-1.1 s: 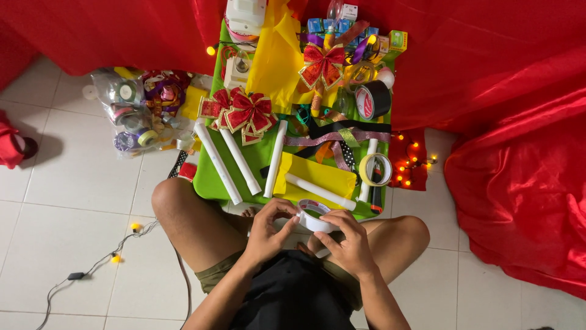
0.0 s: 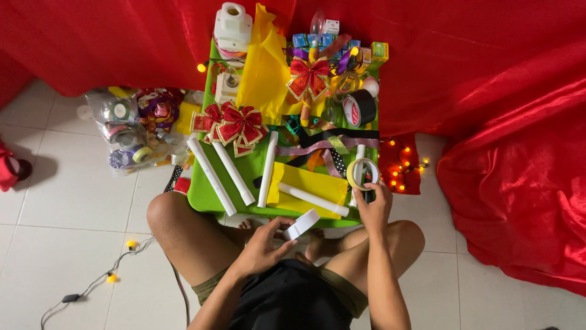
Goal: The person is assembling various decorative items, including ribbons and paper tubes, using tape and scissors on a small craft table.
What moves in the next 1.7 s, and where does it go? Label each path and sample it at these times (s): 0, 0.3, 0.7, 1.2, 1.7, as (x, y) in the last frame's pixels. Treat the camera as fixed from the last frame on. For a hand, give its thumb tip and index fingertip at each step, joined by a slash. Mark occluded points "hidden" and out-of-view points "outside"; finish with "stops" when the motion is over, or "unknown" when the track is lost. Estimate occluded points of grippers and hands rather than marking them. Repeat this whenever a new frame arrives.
yellowish clear tape roll: (363, 174) (373, 160) (359, 148) stops
right hand: (355, 191)/(365, 188) (361, 177)/(371, 176) (353, 161)/(363, 156) (365, 197)/(376, 189) (370, 211)/(379, 204)

